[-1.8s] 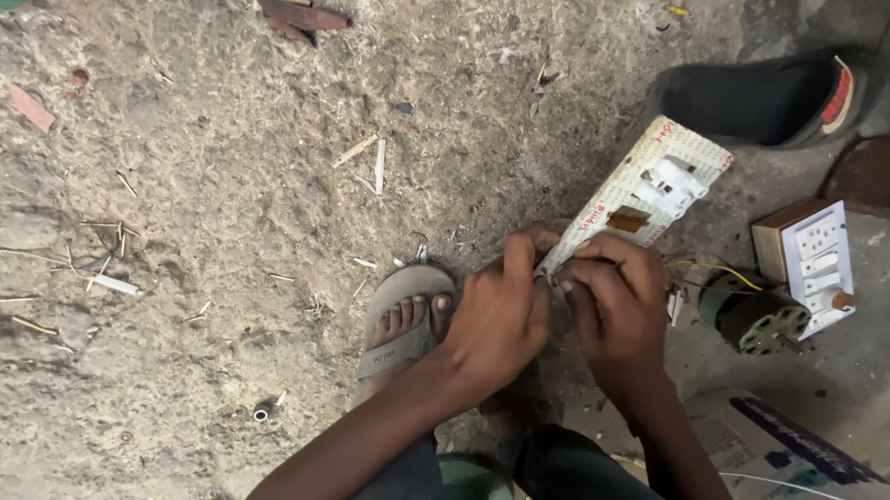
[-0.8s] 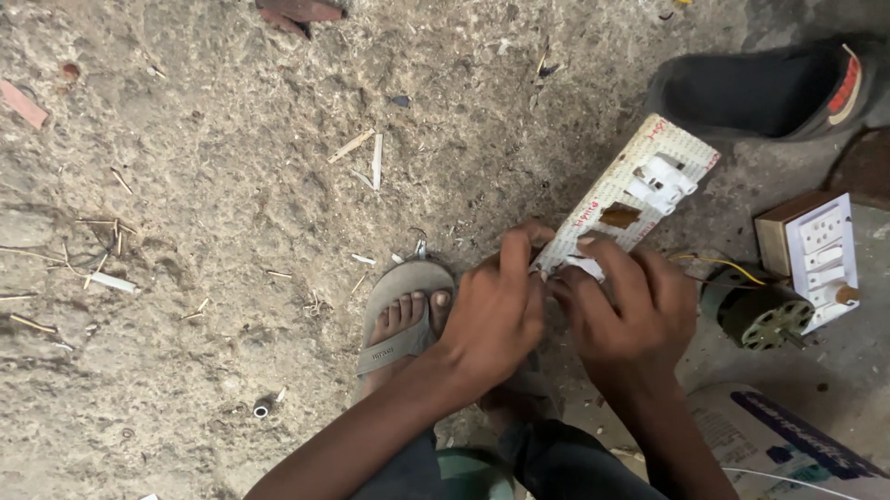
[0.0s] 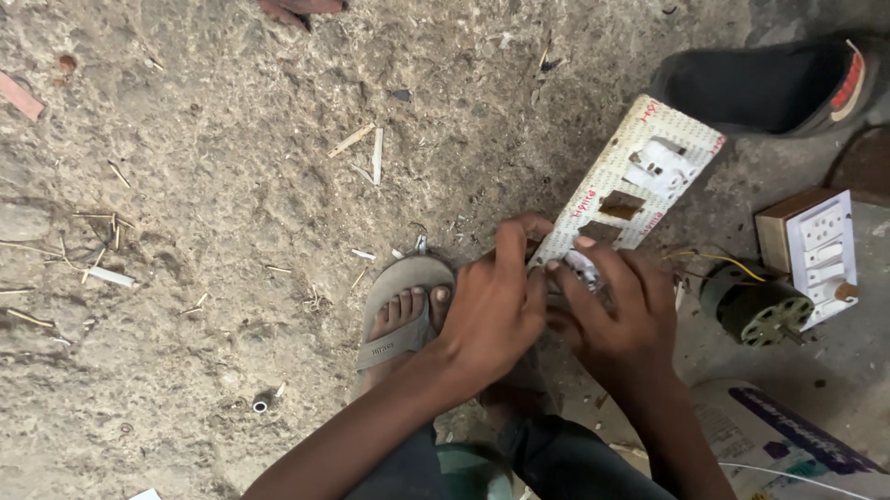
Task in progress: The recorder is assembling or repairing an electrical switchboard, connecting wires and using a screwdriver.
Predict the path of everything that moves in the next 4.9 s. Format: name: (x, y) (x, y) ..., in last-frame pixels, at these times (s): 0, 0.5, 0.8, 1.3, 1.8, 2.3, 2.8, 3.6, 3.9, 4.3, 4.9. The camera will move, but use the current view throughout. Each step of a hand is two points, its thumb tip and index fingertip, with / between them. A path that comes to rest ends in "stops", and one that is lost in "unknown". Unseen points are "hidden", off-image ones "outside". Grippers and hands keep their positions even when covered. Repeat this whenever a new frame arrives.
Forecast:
right hand: (546, 293)/(562, 265) (546, 291)/(564, 258) (555, 293)/(562, 269) (575, 275)/(562, 260) (562, 275)/(565, 256) (562, 277)/(564, 266) (556, 277)/(569, 262) (564, 268)/(572, 258) (556, 273)/(562, 266) (552, 266)/(565, 258) (567, 278)/(568, 266)

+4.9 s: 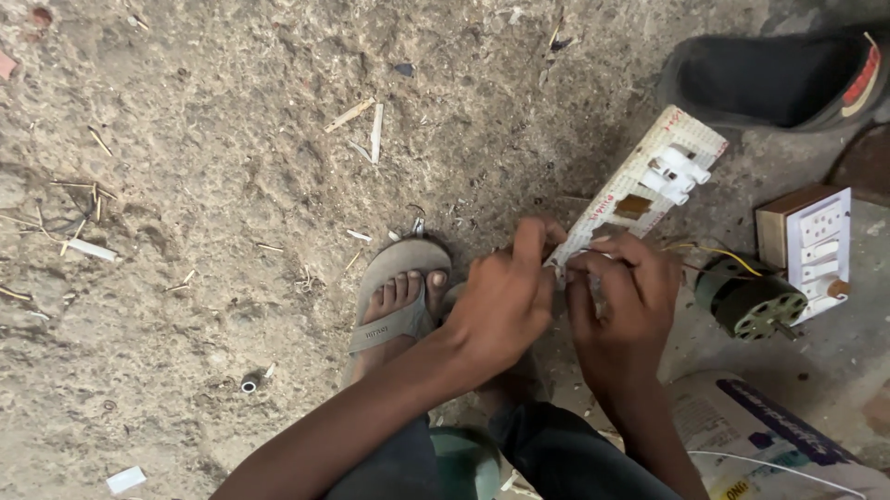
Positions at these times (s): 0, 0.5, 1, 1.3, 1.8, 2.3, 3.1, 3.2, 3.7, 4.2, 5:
left hand: (542, 274)/(549, 231) (542, 278)/(549, 241) (544, 271)/(547, 237) (543, 279)/(549, 238) (544, 278)/(547, 241) (539, 275)/(545, 237) (535, 272)/(541, 237) (536, 271)/(539, 237) (539, 267)/(540, 233) (535, 268)/(540, 234) (533, 263)/(532, 224)
right hand: (579, 272)/(582, 260) (575, 272)/(576, 262) (575, 276)/(578, 261) (577, 277)/(583, 261) (572, 270)/(585, 264) (578, 270)/(589, 251) (579, 273)/(580, 260) (580, 269)/(582, 259) (583, 275)/(570, 266) (599, 275)/(589, 257) (584, 265)/(595, 241)

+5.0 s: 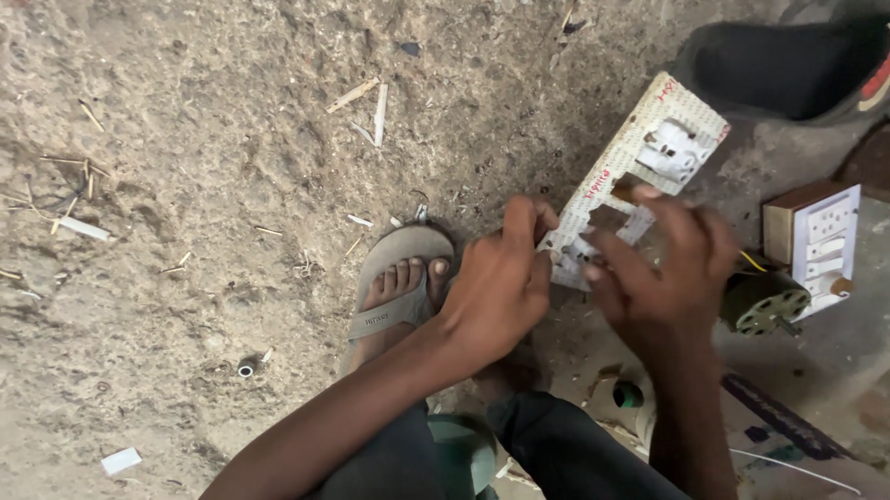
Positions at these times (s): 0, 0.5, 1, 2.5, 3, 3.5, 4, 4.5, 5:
white switchboard plate with sockets: (630, 183) (628, 172) (606, 163) (621, 153) (658, 166) (634, 146) (631, 144) (625, 147) (620, 146)
left hand: (538, 256)/(538, 216) (546, 252)/(531, 215) (552, 254)/(534, 214) (534, 248)/(525, 216) (537, 248)/(534, 216) (521, 240)/(519, 205) (527, 239)/(523, 204) (525, 239)/(522, 202) (523, 241)/(519, 199)
right hand: (590, 258)/(602, 233) (566, 280)/(574, 254) (575, 250)/(578, 232) (559, 235)/(577, 226) (575, 250)/(584, 236) (581, 241)/(603, 228) (562, 226)/(573, 218) (562, 232)/(569, 225) (571, 233)/(587, 219)

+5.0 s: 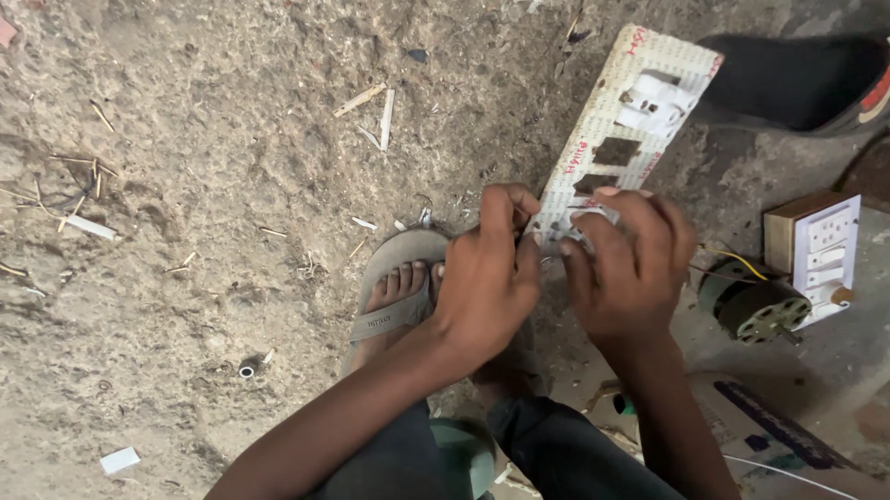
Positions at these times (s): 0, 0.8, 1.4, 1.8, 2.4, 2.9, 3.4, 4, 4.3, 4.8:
white switchboard plate with sockets: (619, 146) (635, 159) (643, 169) (625, 153) (612, 155) (480, 155) (476, 174) (534, 230) (526, 222) (542, 232)
white switch with blue wire: hidden hidden (683, 290) (683, 290) (683, 290) (683, 290) (665, 275) (511, 258) (565, 246) (504, 264)
left hand: (524, 239)/(520, 197) (527, 242)/(524, 206) (523, 248)/(530, 210) (521, 238)/(518, 202) (518, 236)/(513, 203) (464, 226)/(459, 182) (454, 203)/(457, 173) (494, 248)/(497, 214) (479, 249)/(488, 230) (494, 250)/(494, 218)
right hand: (572, 232)/(587, 218) (571, 236)/(587, 218) (558, 233)/(573, 242) (554, 235)/(572, 213) (541, 225)/(563, 223) (751, 307)/(756, 296) (660, 287)/(685, 261) (545, 266)/(535, 244) (565, 254)/(558, 227) (551, 286)/(535, 271)

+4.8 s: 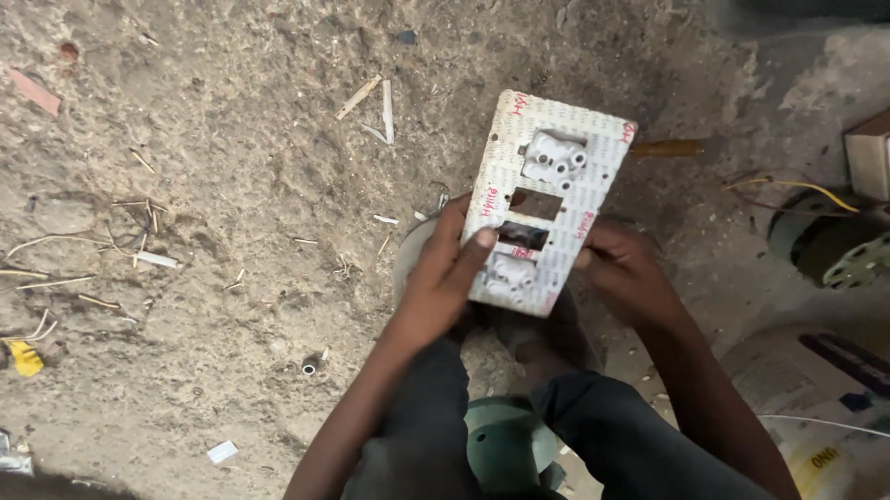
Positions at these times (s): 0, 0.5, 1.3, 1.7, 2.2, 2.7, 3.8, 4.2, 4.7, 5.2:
white switchboard plate with sockets: (541, 204) (551, 216) (550, 208) (563, 181) (556, 207) (553, 159) (563, 182) (542, 174) (565, 206) (523, 164)
white switch with blue wire: (523, 236) (530, 250) (530, 233) (545, 202) (535, 227) (541, 166) (555, 188) (547, 189) (550, 219) (491, 190)
left hand: (488, 231)/(490, 195) (498, 244)/(494, 222) (508, 224)/(500, 189) (517, 210)/(523, 195) (495, 269)/(503, 231) (501, 218)/(509, 180) (515, 236)/(534, 208) (487, 247)/(482, 200) (497, 259)/(501, 226) (482, 238)/(470, 202)
right hand: (572, 256)/(554, 241) (567, 246)/(559, 235) (558, 250)/(551, 247) (602, 198)/(596, 188) (585, 268)/(590, 260) (565, 242)/(560, 222) (555, 223)/(565, 218) (556, 235)/(557, 235) (666, 209)/(663, 182) (627, 194)/(607, 147)

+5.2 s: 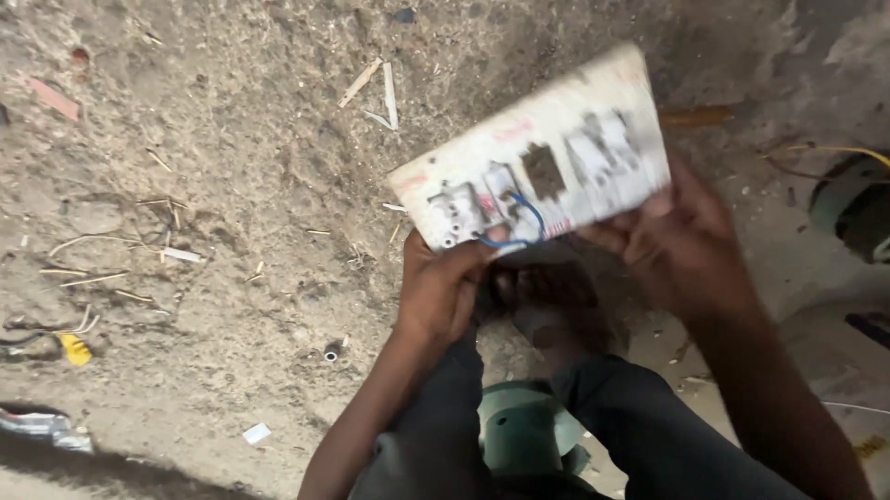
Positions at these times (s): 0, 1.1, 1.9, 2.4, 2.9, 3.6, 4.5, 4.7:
white switchboard plate with sockets: (535, 165) (510, 190) (549, 192) (559, 199) (547, 193) (560, 186) (503, 175) (544, 180)
white switch with blue wire: (505, 190) (486, 214) (532, 216) (541, 222) (524, 219) (536, 214) (495, 201) (534, 197)
left hand: (495, 243)/(482, 205) (476, 258)/(469, 225) (505, 266)/(493, 225) (523, 276)/(521, 242) (506, 274)/(499, 240) (514, 269)/(528, 249) (475, 251)/(466, 200) (525, 276)/(512, 200)
right hand: (649, 196)/(626, 142) (608, 191)/(616, 182) (558, 254)/(565, 240) (547, 251)/(572, 250) (554, 289)/(558, 273) (586, 285)/(579, 293) (517, 275)/(502, 225) (532, 302)/(509, 247)

